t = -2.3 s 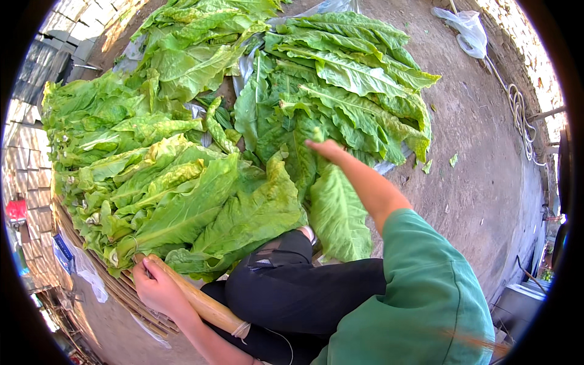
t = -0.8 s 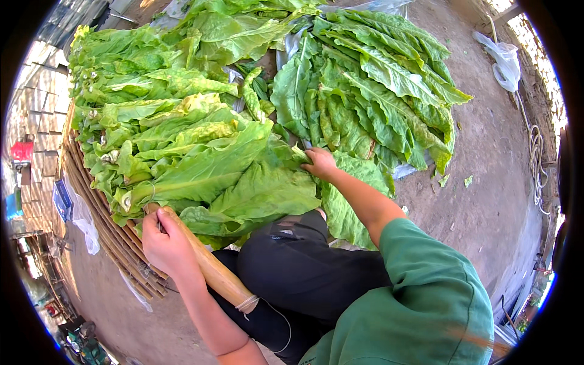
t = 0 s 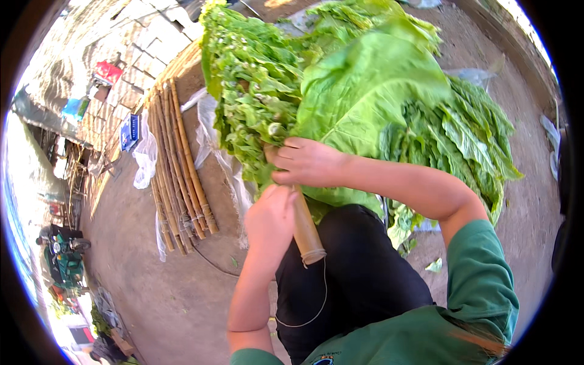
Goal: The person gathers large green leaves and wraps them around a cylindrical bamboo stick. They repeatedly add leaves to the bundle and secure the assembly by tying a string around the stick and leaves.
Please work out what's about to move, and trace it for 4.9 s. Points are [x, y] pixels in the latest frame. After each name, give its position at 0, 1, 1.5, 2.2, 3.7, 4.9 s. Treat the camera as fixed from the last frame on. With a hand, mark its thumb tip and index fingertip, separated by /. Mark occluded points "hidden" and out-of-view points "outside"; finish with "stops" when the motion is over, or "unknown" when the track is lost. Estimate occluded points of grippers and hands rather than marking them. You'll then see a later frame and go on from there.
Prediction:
thick bamboo stick: [305, 228] [305, 228] [305, 228] [276, 220] [276, 223] [282, 223]
thin white string: [318, 312] [339, 284] [324, 291] [302, 300] [311, 314] [316, 310]
bunch of broad green leaves: [365, 96] [257, 177] [255, 175] [341, 156] stops
bunch of long light green leaves: hidden hidden hidden [409, 188] [407, 219] [413, 210]
left hand: [290, 195]/[287, 195] [286, 156]/[294, 161] [283, 157]/[290, 159] [244, 173]/[258, 174] [249, 175]/[257, 172] [251, 171]/[268, 172]
right hand: [291, 176]/[281, 171] [325, 178]/[322, 160] [311, 162]/[307, 160] [417, 209]/[438, 195] [395, 188]/[402, 175] [412, 177]/[413, 173]

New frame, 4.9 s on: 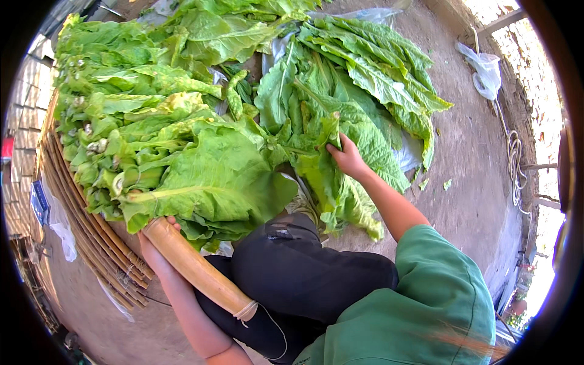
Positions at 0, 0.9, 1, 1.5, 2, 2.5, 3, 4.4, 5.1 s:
thick bamboo stick: [196, 271] [208, 253] [208, 253] [208, 253] [208, 253] [211, 287] [211, 283] [203, 291] [203, 291]
thin white string: [283, 338] [280, 347] [282, 345] [280, 349] [283, 344] [285, 325] [282, 315] outside [283, 350]
bunch of long light green leaves: [339, 178] [296, 116] [286, 117] [245, 156] [245, 208] [245, 208] [245, 208] hidden hidden
bunch of wide crinkled green leaves: [370, 141] [370, 141] [370, 141] [370, 141] [370, 141] [370, 141] [357, 139] [183, 164] [228, 178]
left hand: [138, 223]/[155, 214] [161, 259]/[172, 254] [172, 259]/[181, 254] [143, 220]/[148, 224] [165, 218]/[164, 222] [162, 224]/[158, 227] [162, 224]/[159, 228] [151, 269]/[152, 266] [156, 241]/[146, 226]
right hand: [326, 145]/[327, 139] [207, 216]/[209, 207] [196, 215]/[197, 209] [185, 217]/[183, 211] [244, 183]/[234, 173] [295, 157]/[291, 148] [302, 108]/[310, 99] [189, 211]/[165, 217] [263, 217]/[243, 165]

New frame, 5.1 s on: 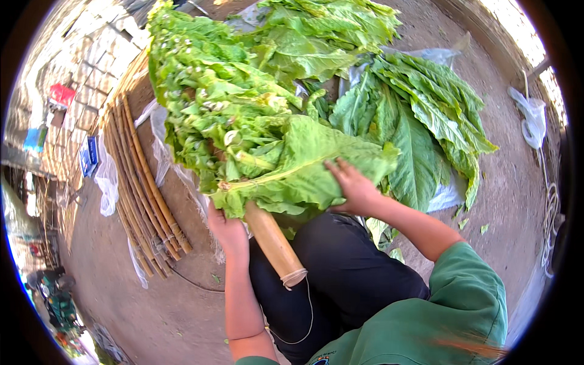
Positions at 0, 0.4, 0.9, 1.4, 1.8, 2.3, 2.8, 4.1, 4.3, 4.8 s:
thin white string: [308, 332] [309, 323] [300, 309] [301, 312] [302, 314] [308, 319] [305, 323] [309, 336] [305, 339] [310, 323]
bunch of wide crinkled green leaves: [310, 164] [287, 156] [293, 157] stops
bunch of yellowish green leaves: [388, 123] [388, 123] [388, 123] [400, 125] [444, 167] [415, 176] [407, 163] [383, 192] [339, 175] [285, 217]
bunch of green leaves with a brown patch: [412, 155] [412, 155] [412, 155] [421, 152] [396, 200] stops
left hand: [228, 202]/[224, 187] [209, 187]/[205, 180] [209, 192]/[191, 182] [211, 204]/[191, 193] [212, 192]/[198, 182] [211, 191]/[204, 185] [203, 210]/[186, 202] [203, 203]/[213, 204] [204, 221]/[215, 223] [228, 203]/[232, 200]
right hand: [326, 208]/[321, 161] [275, 201]/[270, 158] [381, 167]/[404, 144] [411, 161]/[413, 141] [448, 198]/[441, 183] [397, 161]/[396, 151] [379, 150]/[383, 143] [333, 203]/[317, 193] [295, 211]/[283, 199] [271, 208]/[267, 203]

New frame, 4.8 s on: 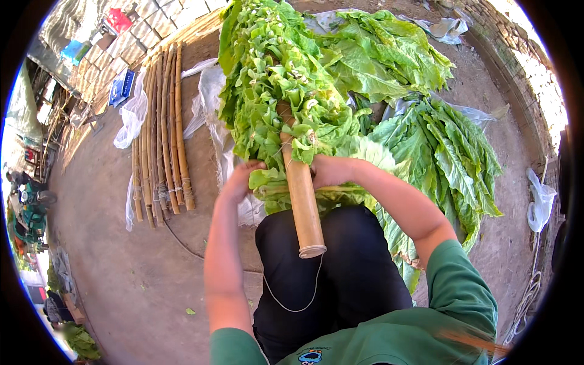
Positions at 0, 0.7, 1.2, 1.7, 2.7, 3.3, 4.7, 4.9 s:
thick bamboo stick: [302, 199] [302, 199] [319, 214] [316, 210] [312, 212] [308, 219] [289, 219] [282, 220]
thin white string: [299, 310] [310, 302] [329, 293] [336, 284] [334, 285] [336, 285] [292, 293] [291, 294]
bunch of yellowish green leaves: [351, 178] [354, 180] [340, 201] [350, 196] [350, 196] [350, 196] hidden hidden
bunch of green leaves with a brown patch: [397, 237] [397, 237] [397, 237] [397, 237] [417, 222] [409, 224] [340, 183] [351, 178]
left hand: [265, 170]/[267, 170] [291, 161]/[290, 162] [292, 166]/[288, 168] [293, 165]/[288, 166] [294, 164]/[289, 165] [295, 169]/[291, 167] [269, 176]/[273, 169] [263, 172]/[266, 165]
right hand: [305, 187]/[301, 182] [354, 198]/[368, 173] [348, 215]/[339, 205] [360, 191]/[361, 191] [414, 180]/[416, 176] [412, 182]/[417, 179] [351, 204]/[351, 170] [320, 204]/[325, 173]

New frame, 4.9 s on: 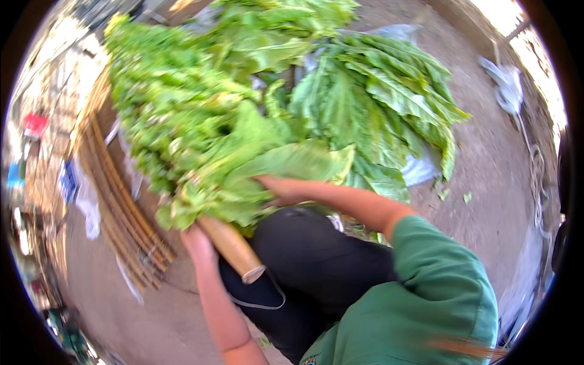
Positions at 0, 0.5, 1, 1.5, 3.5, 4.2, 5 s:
thick bamboo stick: [231, 246] [215, 262] [212, 271] [219, 281] [232, 226] stops
thin white string: [276, 307] [271, 319] [270, 324] [277, 327] [295, 289] [282, 297] [273, 283]
bunch of green leaves with a brown patch: [278, 169] [280, 154] stops
bunch of smooth green leaves: [345, 114] [345, 114] [345, 114] [338, 109] hidden [273, 188] [259, 204]
left hand: [189, 214]/[191, 204] [178, 224]/[179, 219] [173, 236]/[172, 232] [171, 240]/[171, 238] [202, 197]/[211, 195] [193, 209]/[203, 209] [216, 241]/[226, 242]
right hand: [262, 209]/[253, 175] [338, 151]/[341, 145] [349, 143]/[360, 134] [343, 98]/[352, 94] unknown

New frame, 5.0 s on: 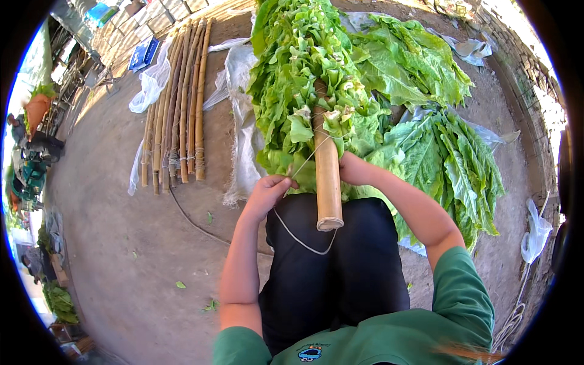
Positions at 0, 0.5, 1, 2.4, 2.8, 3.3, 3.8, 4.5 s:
thick bamboo stick: [328, 178] [328, 178] [328, 178] [322, 214] [320, 212] [334, 209] [336, 213] hidden
thin white string: [310, 249] [291, 213] [293, 200] [328, 148] [328, 145] [333, 151] [334, 152] [353, 166]
bunch of smooth green leaves: [351, 178] [363, 165] [378, 156] [366, 199] [366, 199] [366, 199] [366, 199] hidden
bunch of textured green leaves: hidden hidden [437, 162] [425, 181] [418, 222] [414, 217] [416, 207] [445, 86]
left hand: [292, 183]/[297, 190] [289, 147]/[289, 148] [345, 160]/[340, 159] [338, 157]/[329, 157] [338, 154]/[328, 155] [341, 161]/[333, 159] [342, 160]/[335, 160] [356, 178]/[353, 176]
right hand: [327, 171]/[324, 166] [328, 168]/[333, 168] [326, 169]/[328, 166] [413, 223]/[416, 227] [412, 231]/[420, 231] [413, 199]/[421, 199] [407, 185]/[412, 181] [355, 154]/[344, 146]

